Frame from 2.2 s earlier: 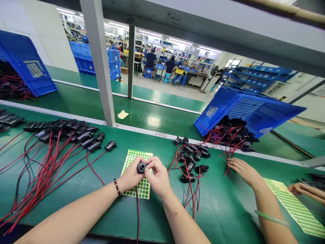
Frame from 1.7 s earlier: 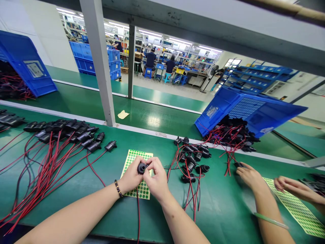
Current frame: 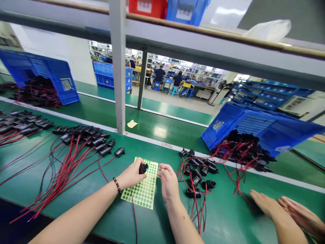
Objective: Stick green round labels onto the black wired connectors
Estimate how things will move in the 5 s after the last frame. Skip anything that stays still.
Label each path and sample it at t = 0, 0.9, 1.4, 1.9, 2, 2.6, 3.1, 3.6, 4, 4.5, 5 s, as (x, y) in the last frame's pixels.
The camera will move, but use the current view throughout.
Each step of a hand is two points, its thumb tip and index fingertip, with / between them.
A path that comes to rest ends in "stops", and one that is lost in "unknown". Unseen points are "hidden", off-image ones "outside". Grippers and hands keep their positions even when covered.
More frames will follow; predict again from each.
black wired connector: hidden hidden (183, 153) (141, 170) (139, 170) (140, 170) (144, 167) (147, 173) stops
left hand: (144, 174)/(144, 168) (144, 159)/(145, 154) (144, 161)/(145, 164) (145, 165)/(148, 167) (146, 167)/(146, 169) (144, 173)/(143, 167) (150, 175)/(150, 165) (152, 178)/(152, 172) (148, 179)/(152, 172) stops
right hand: (161, 169)/(162, 167) (161, 168)/(159, 169) (181, 157)/(182, 150) (145, 167)/(145, 157) (151, 160)/(150, 157) (152, 162)/(150, 163) (158, 167)/(158, 169) (153, 175)/(152, 177) (153, 176)/(152, 177) (153, 176)/(154, 179) (152, 178)/(156, 176)

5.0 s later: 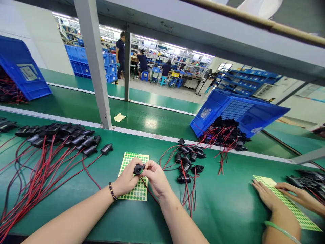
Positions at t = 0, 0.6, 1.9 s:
black wired connector: (138, 169) (140, 169) (62, 134)
left hand: (139, 174)/(143, 168) (140, 174)/(144, 170) (65, 139)/(61, 132)

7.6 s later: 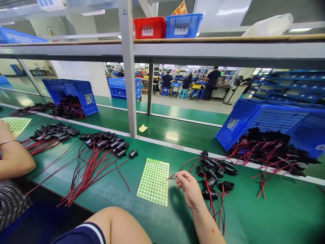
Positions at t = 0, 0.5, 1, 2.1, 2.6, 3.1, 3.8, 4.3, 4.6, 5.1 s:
black wired connector: hidden hidden (208, 170) (151, 167) (152, 169) (155, 164) (157, 172) stops
green round label: hidden hidden hidden hidden hidden (167, 161) (161, 170) hidden hidden hidden
right hand: (179, 174)/(178, 177) (180, 177)/(180, 181) (213, 176)/(211, 171) (164, 161)/(161, 162) (162, 162)/(160, 164) (168, 162)/(168, 165) (161, 174)/(160, 176) stops

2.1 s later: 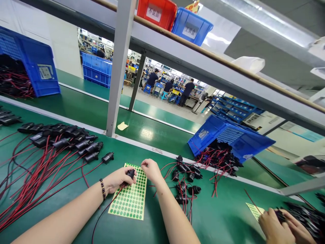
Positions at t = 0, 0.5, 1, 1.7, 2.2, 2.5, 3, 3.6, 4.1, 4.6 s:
black wired connector: (129, 176) (129, 176) (134, 173) (136, 182) (136, 182) (136, 182) (136, 182) (137, 182) (139, 184) (93, 157)
green round label: hidden hidden (148, 169) (141, 181) hidden hidden hidden hidden hidden hidden
left hand: (133, 184)/(136, 175) (131, 185)/(136, 177) (136, 179)/(139, 166) (138, 185)/(139, 179) (137, 186)/(139, 178) (136, 187)/(140, 178) (136, 187)/(140, 179) (136, 187)/(140, 180) (136, 189)/(142, 183) (94, 161)/(94, 154)
right hand: (143, 166)/(140, 167) (141, 167)/(138, 169) (149, 171)/(149, 174) (141, 185)/(141, 188) (141, 184)/(141, 187) (142, 184)/(142, 187) (141, 185)/(142, 188) (140, 188)/(142, 180) (141, 188)/(144, 183) (145, 179)/(147, 176)

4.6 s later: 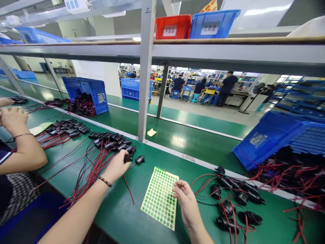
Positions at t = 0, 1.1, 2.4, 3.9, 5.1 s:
black wired connector: hidden (220, 197) (151, 169) (164, 181) (164, 183)
left hand: (129, 162)/(129, 156) (161, 181)/(163, 176) (156, 166)/(155, 171) (167, 188)/(170, 179) (168, 191)/(169, 185)
right hand: (174, 186)/(176, 183) (221, 203)/(220, 196) (170, 175)/(167, 173) (172, 183)/(173, 188) (169, 188)/(169, 189)

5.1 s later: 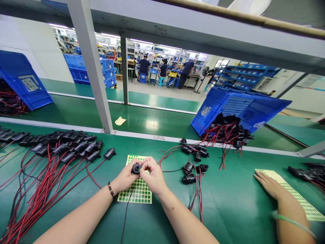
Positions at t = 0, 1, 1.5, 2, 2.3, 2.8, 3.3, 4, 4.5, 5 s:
black wired connector: (137, 168) (137, 170) (132, 161) (69, 142) hidden hidden hidden hidden hidden hidden
black wired connector: hidden hidden hidden hidden hidden hidden (215, 169) (135, 169) (125, 158) (125, 157)
left hand: (142, 173)/(142, 168) (140, 173)/(143, 170) (134, 168)/(134, 159) (74, 145)/(73, 139) (71, 149)/(68, 137) (132, 163)/(135, 156) (131, 162)/(133, 157) (137, 174)/(141, 177) (132, 160)/(131, 162) (132, 161)/(132, 160)
right hand: (142, 170)/(142, 172) (140, 173)/(143, 166) (144, 161)/(144, 161) (141, 163)/(141, 166) (142, 165)/(142, 167) (188, 160)/(186, 157) (210, 167)/(210, 164) (143, 160)/(140, 156) (144, 156)/(141, 156) (140, 156)/(139, 157)

